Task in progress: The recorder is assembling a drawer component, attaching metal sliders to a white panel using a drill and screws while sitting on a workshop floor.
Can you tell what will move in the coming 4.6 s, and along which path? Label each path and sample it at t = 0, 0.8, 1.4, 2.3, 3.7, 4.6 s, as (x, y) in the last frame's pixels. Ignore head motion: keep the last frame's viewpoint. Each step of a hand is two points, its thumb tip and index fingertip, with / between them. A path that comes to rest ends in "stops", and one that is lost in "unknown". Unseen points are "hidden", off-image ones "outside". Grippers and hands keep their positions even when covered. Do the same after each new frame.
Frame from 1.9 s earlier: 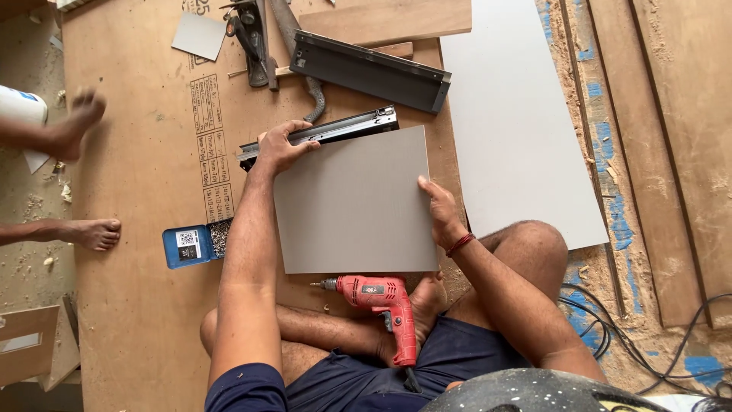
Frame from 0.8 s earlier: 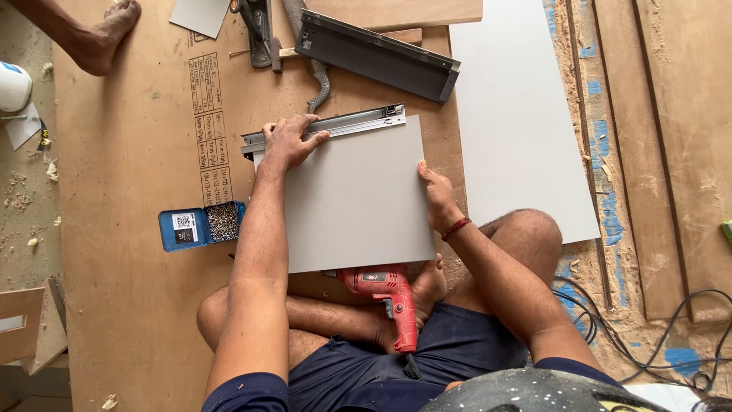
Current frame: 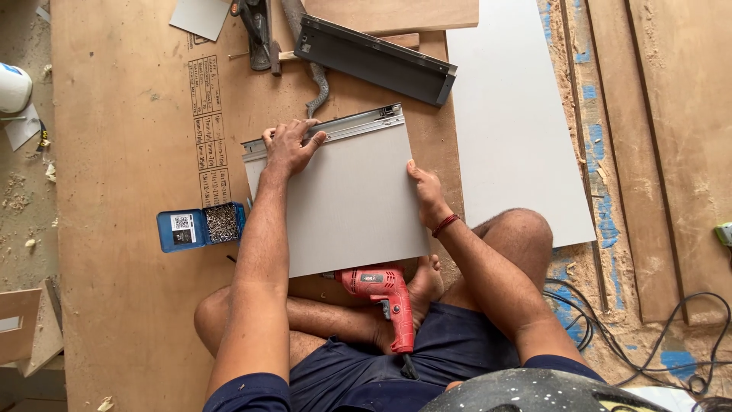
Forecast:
white drawer bottom panel: (342, 198) (343, 201) (344, 195) (334, 191) (331, 192) (332, 186)
dark grey metal drawer slider: (325, 132) (322, 130) (328, 126) (316, 124) stops
dark grey metal drawer slider: (375, 61) (375, 61) (375, 61) (375, 61) (425, 73) (449, 206)
left hand: (326, 136)/(316, 124) (319, 129)/(314, 119) (262, 140)/(230, 149) (250, 137)/(238, 151) (244, 134)/(225, 148) (248, 129)/(230, 142)
right hand: (411, 162)/(399, 171) (409, 157)/(396, 166) (411, 153)/(398, 163) (413, 154)/(403, 161) (495, 92)/(500, 83) (455, 282)/(475, 274)

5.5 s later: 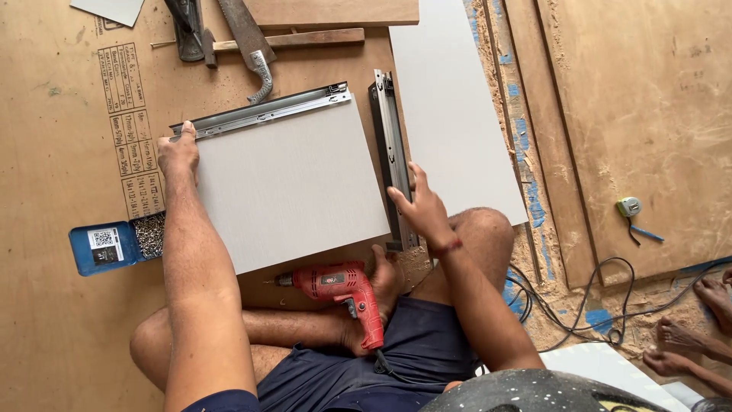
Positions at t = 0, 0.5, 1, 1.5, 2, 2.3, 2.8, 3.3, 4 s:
white drawer bottom panel: (286, 184) (290, 180) (289, 178) (289, 179) (289, 174) (290, 174) (291, 172) stops
dark grey metal drawer slider: (392, 159) (403, 177) (423, 204) (414, 196) (415, 213) (413, 218) (422, 213) (419, 207) (391, 218)
right hand: (393, 192)/(416, 166) (416, 186)/(413, 185) (406, 212)/(441, 204) (398, 225)/(404, 201) (393, 233)/(401, 225) (387, 225)/(395, 220) (392, 221)/(405, 214) (385, 214)/(399, 205) (380, 226)/(389, 190)

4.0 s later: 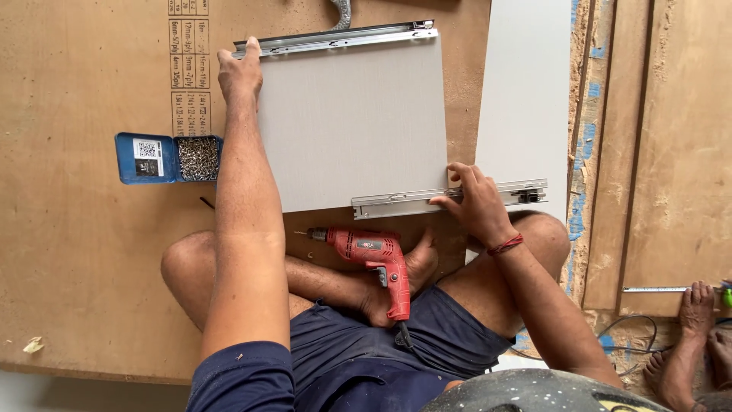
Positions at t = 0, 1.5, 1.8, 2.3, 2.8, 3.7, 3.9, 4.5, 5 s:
dark grey metal drawer slider: (450, 199) (409, 204) (407, 203) (406, 202) (378, 201) (349, 212) stops
left hand: (250, 41)/(227, 53) (263, 50)/(241, 61) (257, 51)/(243, 65) (256, 47)/(238, 57) (262, 46)/(247, 60) (257, 48)/(244, 63) (254, 49)/(239, 61) (253, 50)/(231, 55) (332, 28)/(334, 35)
right hand: (432, 204)/(452, 169) (390, 205)/(404, 171) (386, 209)/(420, 149) (379, 203)/(389, 183) (350, 207)/(357, 194) (420, 161)/(422, 152) (467, 125)/(469, 116) (429, 102)/(421, 121) (430, 101)/(419, 120)

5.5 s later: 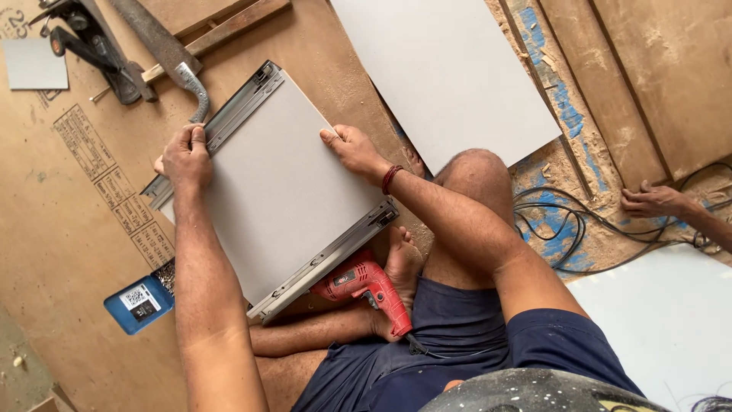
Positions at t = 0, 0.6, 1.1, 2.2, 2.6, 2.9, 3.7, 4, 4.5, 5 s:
white drawer bottom panel: (272, 195) (270, 187) (269, 188) (268, 189) (265, 189) (265, 187) (262, 180) stops
dark grey metal drawer slider: (217, 132) (216, 126) (214, 125) (214, 127) (211, 130) (209, 129) (204, 125) stops
dark grey metal drawer slider: (321, 262) (324, 252) (322, 249) (322, 251) (320, 251) (320, 249) (315, 246) stops
left hand: (197, 128)/(204, 127) (220, 130)/(200, 115) (231, 154)/(208, 132) (242, 159)/(208, 137) (356, 269)/(334, 226) (336, 255)/(325, 229) (335, 250)/(323, 227) (335, 248)/(323, 225) stops
right hand: (323, 131)/(326, 149) (322, 124)/(327, 144) (321, 121)/(327, 142) (320, 125)/(324, 144) (320, 126)/(323, 145) (319, 124)/(324, 142) (318, 119)/(321, 138) (317, 120)/(318, 139) (316, 122)/(316, 135) (362, 146)/(358, 145)

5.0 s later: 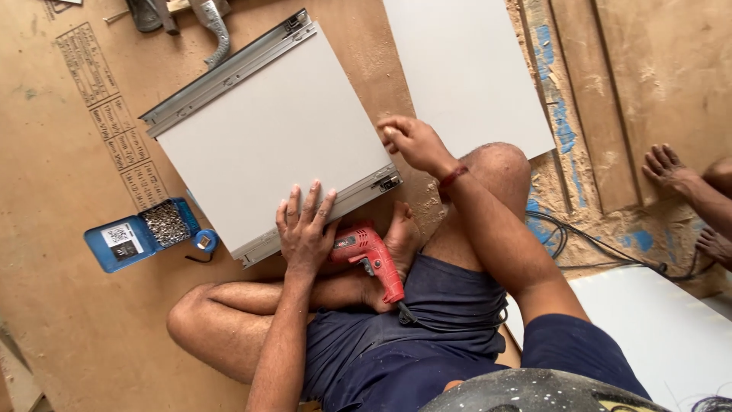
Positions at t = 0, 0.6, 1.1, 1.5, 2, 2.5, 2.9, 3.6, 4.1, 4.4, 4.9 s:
white drawer bottom panel: (274, 141) (269, 144) (275, 142) (276, 140) (277, 133) (279, 123) (272, 126) (264, 128) (271, 123) (268, 119) (269, 128)
dark grey metal drawer slider: (229, 73) (221, 75) (222, 74) (219, 71) (218, 71) (221, 62) (213, 70) (208, 73) (215, 66) (216, 65) (214, 60)
dark grey metal drawer slider: (319, 216) (316, 211) (320, 207) (319, 202) (325, 195) (328, 185) (339, 171) (357, 164) (354, 163) (343, 173) (316, 187)
left hand: (340, 218)/(333, 193) (333, 219)/(324, 189) (298, 209)/(284, 192) (242, 231)/(221, 234) (238, 221)/(231, 224) (224, 197)/(232, 193) (207, 194)/(226, 196) (219, 217)/(231, 220) (240, 208)/(242, 210) (243, 207)/(242, 209) (232, 179)/(231, 185)
right hand: (385, 128)/(379, 127) (373, 164)/(372, 157) (378, 158)/(375, 147) (379, 153)/(377, 142) (382, 148)/(380, 138) (389, 137)/(387, 126) (391, 131)/(386, 124) (400, 127)/(394, 122) (398, 127)/(393, 122) (387, 134)/(385, 131) (373, 136)/(372, 123)

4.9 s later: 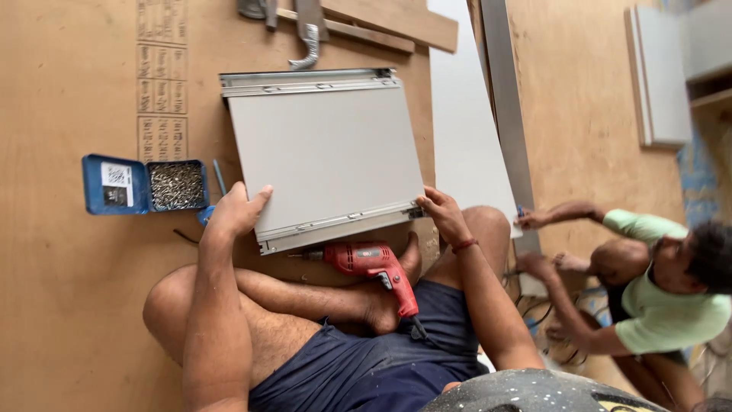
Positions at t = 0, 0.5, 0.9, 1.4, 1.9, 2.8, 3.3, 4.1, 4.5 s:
white drawer bottom panel: (327, 158) (325, 151) (325, 152) (321, 144) (302, 143) (315, 152) (314, 147) (306, 148) (307, 148)
dark grey metal drawer slider: (311, 82) (308, 82) (317, 83) (311, 79) (291, 73) (286, 83) (283, 82) (278, 84) (277, 83)
dark grey metal drawer slider: (341, 228) (338, 224) (338, 227) (329, 228) (316, 228) (355, 211) (356, 205) (351, 205) (349, 206)
left hand: (270, 192)/(252, 199) (212, 186)/(236, 196) (258, 226)/(237, 219) (235, 186)/(226, 208) (194, 189)/(192, 214) (252, 203)/(241, 209) (252, 202)/(238, 197) (246, 203)/(236, 203) (245, 203)/(237, 200)
right hand: (421, 198)/(415, 187) (408, 198)/(402, 187) (409, 200)/(407, 192) (402, 204)/(406, 192) (401, 209)/(404, 193) (416, 197)/(413, 194) (416, 193)/(415, 190) (409, 194)/(409, 192) (408, 196)/(408, 191)

